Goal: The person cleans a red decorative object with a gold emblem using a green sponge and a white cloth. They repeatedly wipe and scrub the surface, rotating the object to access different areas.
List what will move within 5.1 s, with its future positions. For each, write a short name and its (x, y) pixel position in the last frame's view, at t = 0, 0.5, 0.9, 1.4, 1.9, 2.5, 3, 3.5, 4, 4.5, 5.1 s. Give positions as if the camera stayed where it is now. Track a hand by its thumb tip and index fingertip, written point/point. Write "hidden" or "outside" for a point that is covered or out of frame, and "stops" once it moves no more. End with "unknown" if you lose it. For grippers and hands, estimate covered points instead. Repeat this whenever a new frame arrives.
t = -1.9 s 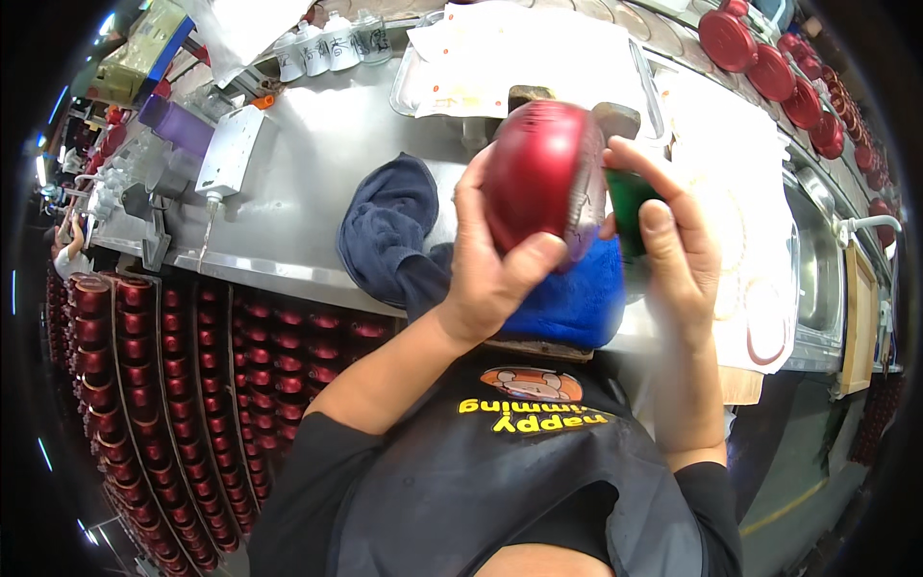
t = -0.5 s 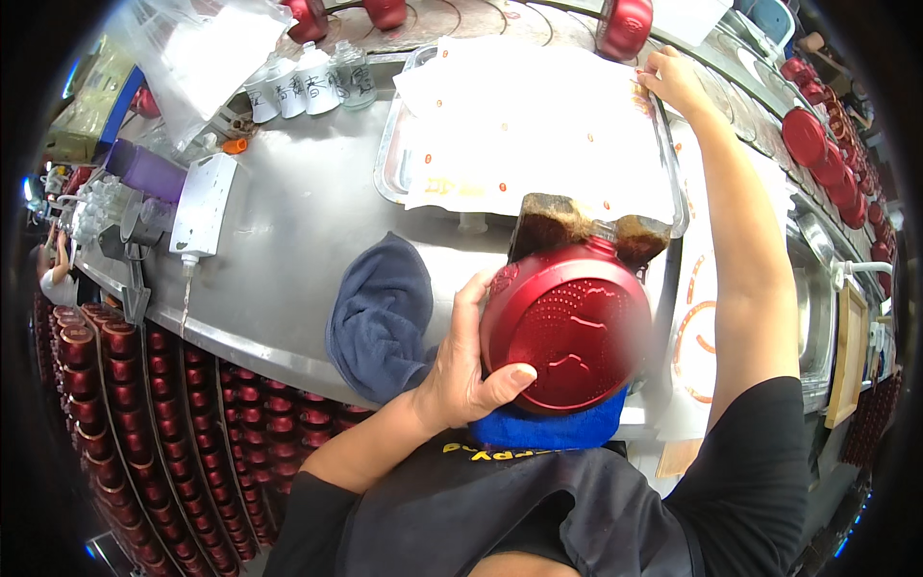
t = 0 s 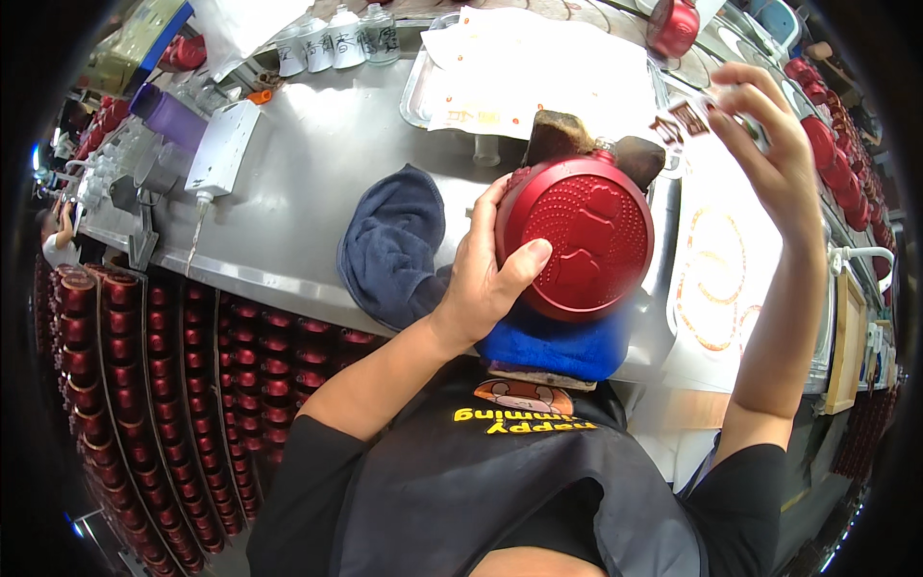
gold character emblem decal: (681, 121) (587, 252) stops
left hand: (543, 245)/(516, 176) (572, 273)/(503, 168) (580, 274)/(511, 175) (581, 280)/(510, 172) (579, 279)/(510, 173) (580, 275)/(510, 175) (563, 257)/(512, 174) (590, 195)/(547, 159) (597, 194)/(546, 158) (561, 212)/(526, 161) (568, 250)/(519, 154)
right hand: (712, 117)/(720, 115) (615, 214)/(629, 207) (616, 206)/(630, 201) (615, 206)/(628, 200) (638, 212)/(663, 166) (592, 277)/(658, 202) (586, 283)/(661, 203) (587, 285)/(661, 203) (587, 285)/(660, 204) (599, 253)/(649, 189) (610, 269)/(668, 189)

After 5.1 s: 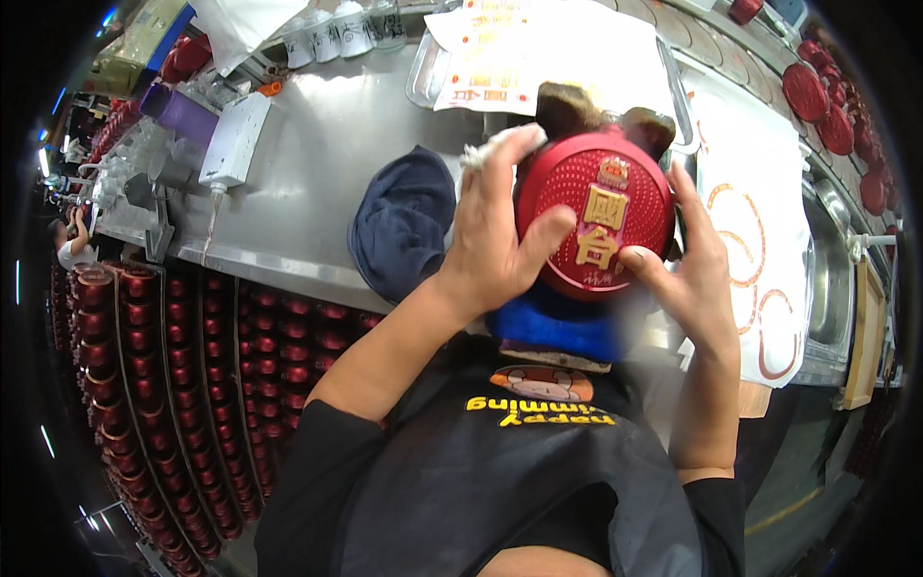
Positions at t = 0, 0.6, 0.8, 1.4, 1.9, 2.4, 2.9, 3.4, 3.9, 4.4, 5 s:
green scraper: hidden (689, 174) (623, 195) (686, 195) (673, 199) (696, 201) (693, 215) (674, 207) (687, 212) (689, 216) (681, 217)
left hand: (578, 225)/(524, 129) (609, 304)/(631, 209) (593, 344)/(611, 267) (600, 173)/(578, 126) (604, 183)/(584, 130) (607, 183)/(583, 130) (607, 183)/(587, 129) (608, 187)/(587, 130) (610, 177)/(585, 127) (611, 179)/(586, 125) (604, 184)/(586, 124)
right hand: (624, 246)/(681, 164) (683, 167)/(688, 145) (637, 209)/(633, 189) (680, 173)/(679, 148) (663, 179)/(656, 160) (691, 186)/(688, 166) (690, 199)/(690, 176) (672, 184)/(671, 167) (687, 192)/(685, 178) stops

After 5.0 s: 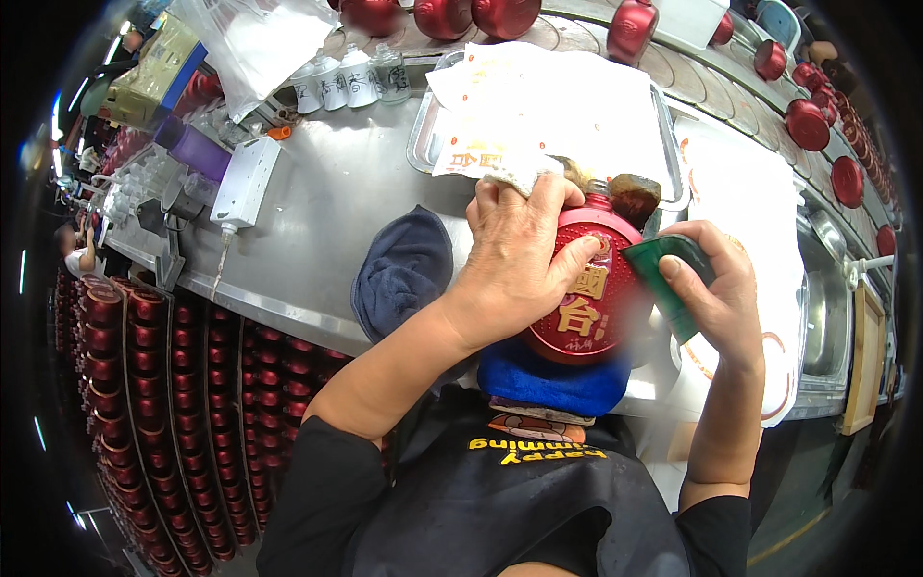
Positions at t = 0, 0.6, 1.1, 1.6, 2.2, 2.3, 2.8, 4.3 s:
round red bottle: (583, 283) (580, 279) (578, 281) (583, 278) (573, 268) (567, 269) (554, 276) (583, 283)
green scraper: (663, 280) (677, 277) (602, 290) (570, 395) (738, 348) hidden hidden (710, 324)
gold character emblem decal: (584, 297) (593, 285) (584, 292) (588, 291) (577, 275) (570, 278) (555, 283) (589, 291)
gold ring-shaped decal strip: hidden hidden (725, 284) (725, 284) (725, 284) (725, 284) (720, 280) (616, 324)
left hand: (590, 250)/(574, 193) (590, 346)/(615, 278) (556, 361)/(507, 262) (556, 370)/(493, 258) (547, 358)/(592, 356) (539, 362)/(578, 362) (521, 366)/(551, 358) (601, 317)/(594, 317)
right hand: (664, 261)/(664, 244) (678, 265)/(679, 251) (598, 282)/(586, 273) (588, 365)/(577, 360) (734, 354)/(734, 324) (762, 324)/(757, 297) (744, 266)/(748, 253) (674, 332)/(678, 327)

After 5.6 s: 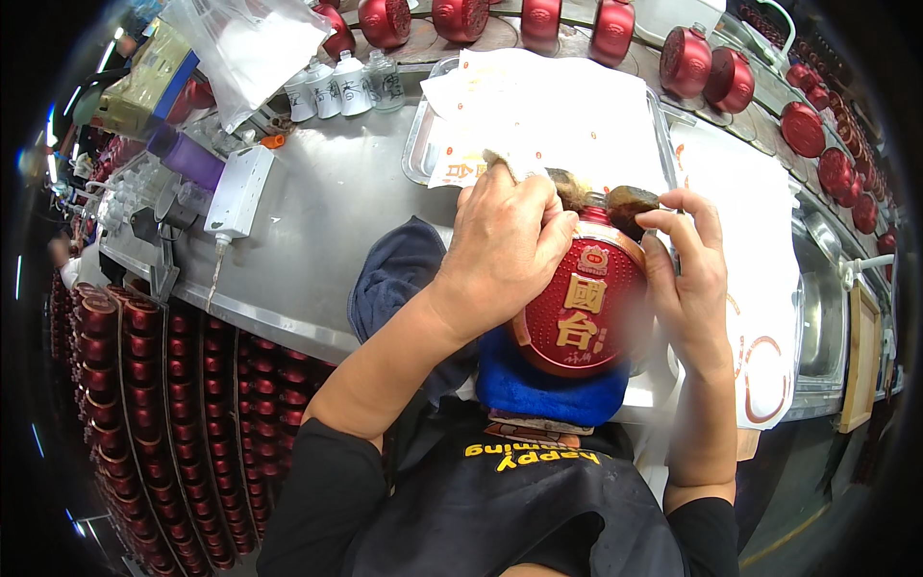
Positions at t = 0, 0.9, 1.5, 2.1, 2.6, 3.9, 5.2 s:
left hand: (569, 218)/(548, 217) (569, 219)/(547, 211) (560, 224)/(524, 219) (556, 227)/(533, 232) (523, 235)/(529, 233) (534, 330)/(519, 227) (529, 409)/(528, 321)
right hand: (645, 244)/(644, 229) (642, 269)/(614, 233) (651, 270)/(617, 235) (656, 272)/(618, 235) (648, 266)/(608, 227) (649, 255)/(604, 222) (650, 256)/(624, 214)

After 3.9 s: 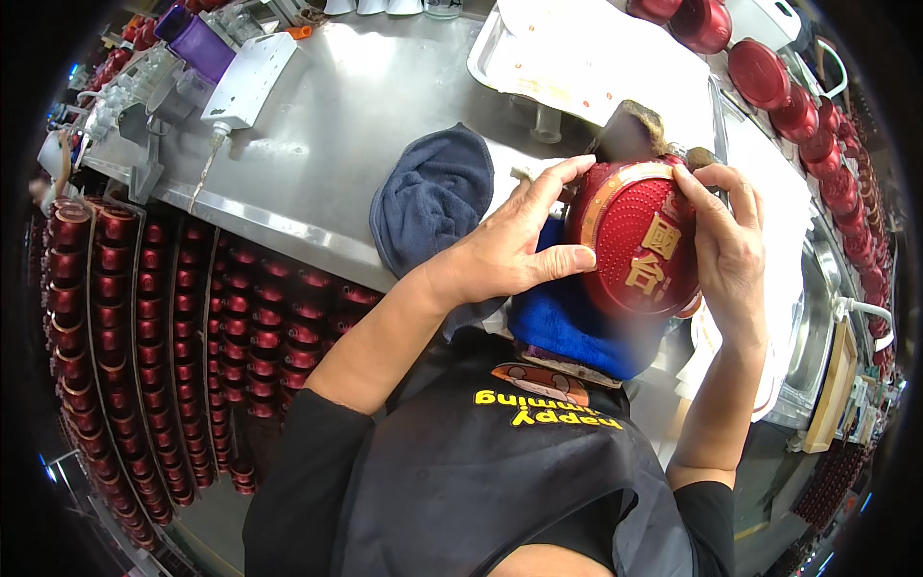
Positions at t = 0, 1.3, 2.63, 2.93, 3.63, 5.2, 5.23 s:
round red bottle: (635, 238) (645, 240) (649, 249) (660, 258) (659, 261) (654, 247) (654, 247)
gold character emblem decal: (658, 248) (651, 251) (634, 273) (644, 276) (647, 279) (650, 257) (650, 257)
gold ring-shaped decal strip: (642, 228) (645, 229) (671, 250) (678, 255) (684, 252) (672, 234) (672, 234)
left hand: (596, 267)/(587, 158) (580, 352)/(590, 256) (670, 271)/(685, 207) (677, 282)/(693, 216) (682, 276)/(700, 215) (679, 240)/(689, 184) (680, 239)/(690, 183)
right hand: (708, 222)/(678, 177) (710, 223)/(699, 175) (664, 305)/(677, 287) (664, 310)/(671, 303) (672, 301)/(704, 252) (675, 289)/(702, 240) (674, 288)/(699, 239)

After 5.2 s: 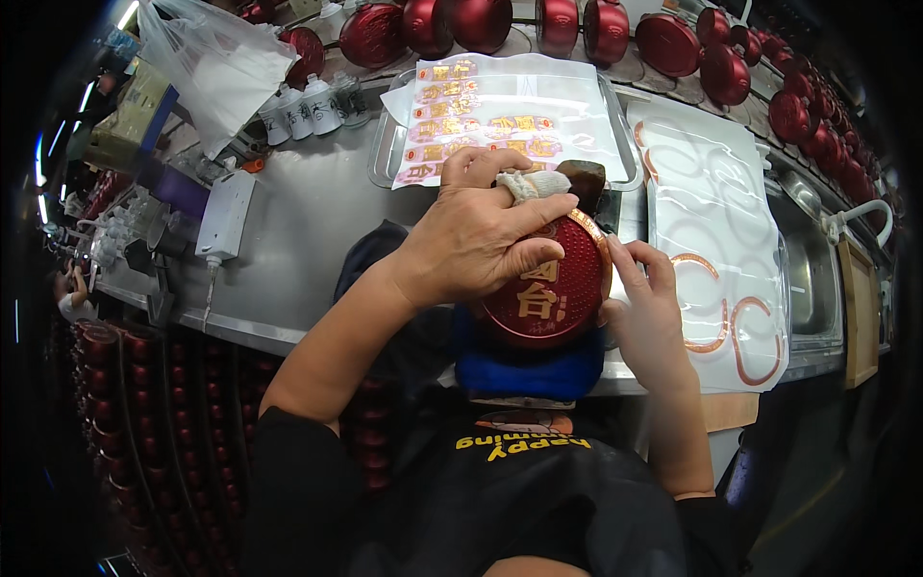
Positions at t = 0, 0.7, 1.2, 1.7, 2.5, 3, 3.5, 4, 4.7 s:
green scraper: hidden hidden hidden hidden (642, 302) (632, 316) (635, 319) (637, 318) (618, 315)
gold character emblem decal: (539, 284) (538, 289) (546, 310) hidden hidden (533, 251) (531, 255) (528, 260) (525, 265)
gold ring-shaped decal strip: (568, 252) (568, 258) (578, 275) (541, 255) (545, 259) (534, 257) stops
left hand: (560, 257)/(565, 200) (566, 274)/(579, 208) (591, 301)/(598, 242) (592, 368)/(604, 310) (573, 322)/(568, 275) (566, 342)/(570, 308) (571, 332)/(569, 316) (561, 340)/(556, 334) (560, 339)/(566, 327)
right hand: (597, 299)/(608, 243) (597, 302)/(595, 251) (600, 325)/(614, 287) (635, 323)/(635, 295) (625, 317)/(610, 275) (594, 338)/(600, 318) (600, 351)/(593, 327) (606, 336)/(600, 292) (602, 341)/(594, 297)

